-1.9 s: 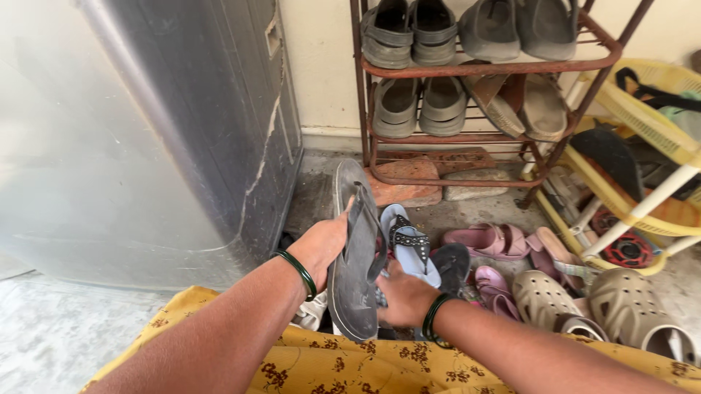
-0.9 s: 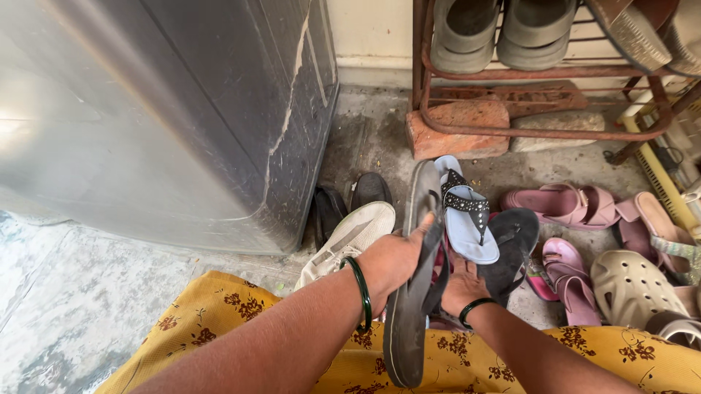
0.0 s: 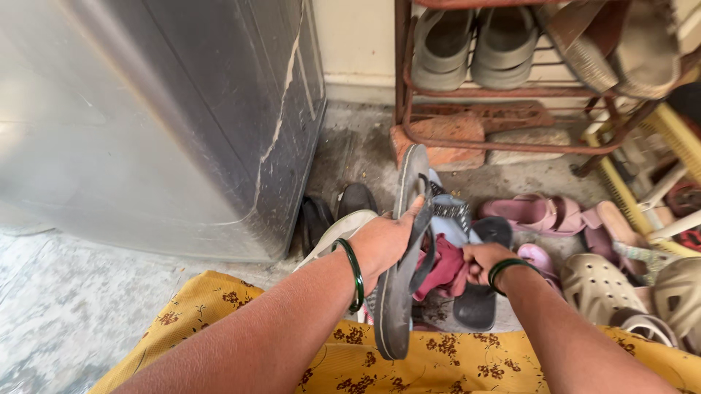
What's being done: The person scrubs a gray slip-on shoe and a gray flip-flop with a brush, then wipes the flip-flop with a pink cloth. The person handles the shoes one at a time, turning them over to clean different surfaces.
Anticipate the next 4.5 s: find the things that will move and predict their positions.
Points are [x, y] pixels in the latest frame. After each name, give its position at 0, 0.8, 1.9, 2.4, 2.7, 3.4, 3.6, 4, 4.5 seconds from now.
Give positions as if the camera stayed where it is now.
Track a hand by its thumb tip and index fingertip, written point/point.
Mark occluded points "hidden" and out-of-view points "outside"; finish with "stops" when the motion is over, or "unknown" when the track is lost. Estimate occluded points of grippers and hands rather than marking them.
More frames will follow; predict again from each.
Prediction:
gray flip-flop: [403, 252] [434, 188] [429, 106] [399, 47] [385, 40] [375, 8] [388, 30] [380, 23] [349, 10]
pink cloth: [442, 268] [575, 244] [551, 309] [578, 96] [496, 250] [552, 354] [489, 272] [500, 295] [472, 331]
left hand: [411, 203]/[405, 229] [442, 128]/[444, 165] [426, 49]/[464, 93] outside/[433, 4] outside/[431, 4] outside outside outside/[388, 10] outside/[324, 39]
right hand: [463, 254]/[469, 256] [549, 163]/[536, 165] [533, 156]/[551, 171] outside [489, 175]/[454, 119] [446, 197]/[446, 160] [478, 144]/[492, 117] [476, 147]/[486, 115] [447, 182]/[454, 149]

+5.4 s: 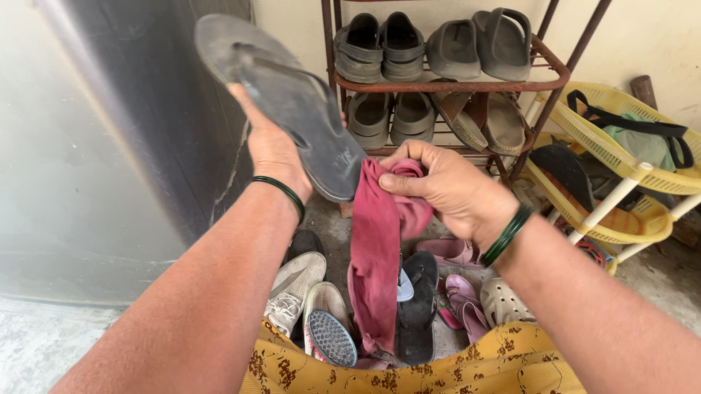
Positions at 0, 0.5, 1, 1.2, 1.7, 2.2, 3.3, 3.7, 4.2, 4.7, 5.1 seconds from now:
gray flip-flop: [287, 107] [309, 118] [355, 122] [375, 134] [395, 178] [363, 164] [391, 186] [375, 186] [366, 189] [356, 200] [360, 199]
pink cloth: [378, 246] [390, 260] [400, 250] [409, 250] [417, 245] [378, 236] [427, 220] [458, 186] [453, 204] [387, 248] [394, 244]
left hand: [226, 84]/[303, 78] [258, 89]/[318, 98] [309, 102]/[374, 114] [330, 117]/[395, 139] [367, 127]/[416, 164] [370, 143]/[391, 146] [419, 180]/[415, 174] [395, 172]/[358, 159] [381, 159]/[375, 157] [386, 160]/[394, 165] [377, 162]/[349, 179]
right hand: [386, 182]/[385, 170] [375, 192]/[370, 179] [379, 165]/[387, 146] [382, 165]/[387, 140] [392, 141]/[394, 124] [381, 173]/[363, 150] [444, 122]/[451, 100] [483, 128]/[455, 134] [495, 118]/[482, 118] [381, 181]/[394, 168] [389, 170]/[386, 161]

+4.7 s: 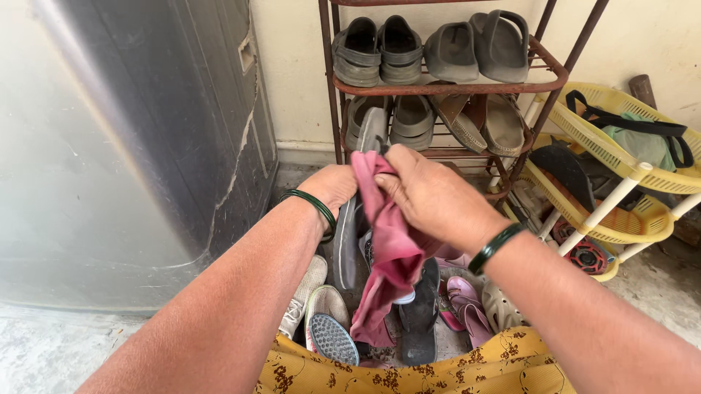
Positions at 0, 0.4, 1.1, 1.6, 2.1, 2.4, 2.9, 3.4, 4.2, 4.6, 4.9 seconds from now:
gray flip-flop: [356, 199] [360, 199] [362, 191] [363, 188] [370, 169] [363, 169] [379, 197] [371, 193] [378, 188] [376, 183] [374, 176]
pink cloth: [387, 246] [393, 242] [384, 259] [379, 260] [383, 244] [375, 250] [413, 231] [395, 248] [418, 240] [421, 221] [416, 241]
left hand: [385, 159]/[394, 165] [376, 162]/[349, 179] [379, 150]/[339, 151] [384, 142]/[350, 152] [390, 134]/[374, 147] [385, 130]/[362, 143] [388, 142]/[407, 161] [376, 142]/[394, 158] [369, 139]/[382, 167] [366, 132]/[389, 156] [358, 130]/[383, 153]
right hand: [379, 180]/[392, 167] [388, 169]/[385, 160] [374, 207]/[370, 208] [367, 202]/[371, 195] [390, 177]/[390, 172] [377, 190]/[370, 179] [445, 142]/[444, 123] [399, 186]/[376, 151] [437, 170]/[411, 148] [439, 149]/[429, 129] [431, 180]/[413, 175]

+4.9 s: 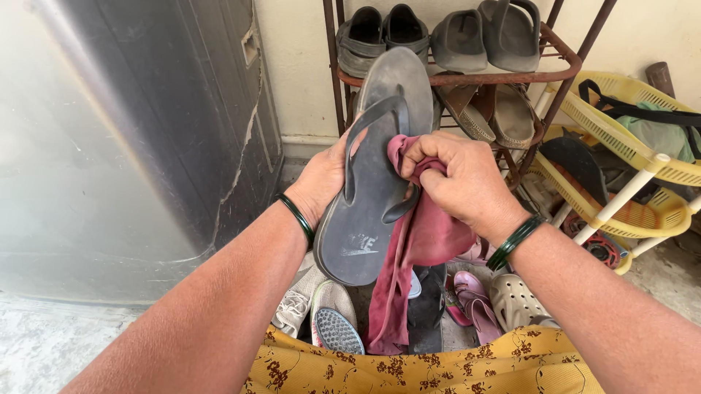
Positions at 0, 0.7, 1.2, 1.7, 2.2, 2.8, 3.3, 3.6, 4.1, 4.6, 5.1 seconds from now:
gray flip-flop: [372, 170] [392, 187] [379, 152] [367, 159] [342, 139] [380, 164] [377, 156] [384, 173] [396, 188] [379, 176] [353, 164]
pink cloth: [414, 235] [428, 232] [415, 222] [416, 225] [438, 220] [435, 230] [417, 245] [444, 236] [459, 243] [479, 209] [397, 213]
left hand: [355, 124]/[381, 146] [385, 139]/[410, 146] [361, 103]/[382, 114] [342, 105]/[368, 133] [309, 77]/[369, 100] [358, 113]/[388, 141] [351, 106]/[379, 131] [363, 120]/[384, 136] [383, 135]/[401, 139] [363, 122]/[404, 138] [336, 107]/[372, 128]
right hand: [429, 173]/[410, 168] [425, 141]/[429, 125] [421, 139]/[415, 142] [416, 145]/[401, 143] [465, 121]/[463, 112] [425, 152]/[423, 139] [423, 167]/[426, 162] [442, 149]/[445, 143] [492, 125]/[503, 121] [497, 113]/[513, 96] [427, 204]/[425, 156]

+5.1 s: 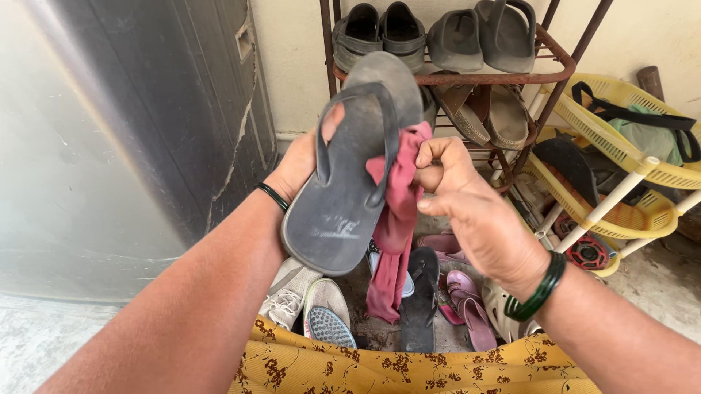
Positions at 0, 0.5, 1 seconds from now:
gray flip-flop: [353, 164] [359, 180] [358, 178]
left hand: [337, 106]/[371, 128] [349, 118]/[378, 140] [344, 121]/[369, 143]
right hand: [427, 205]/[426, 156] [429, 217]/[416, 138] [418, 251]/[378, 166]

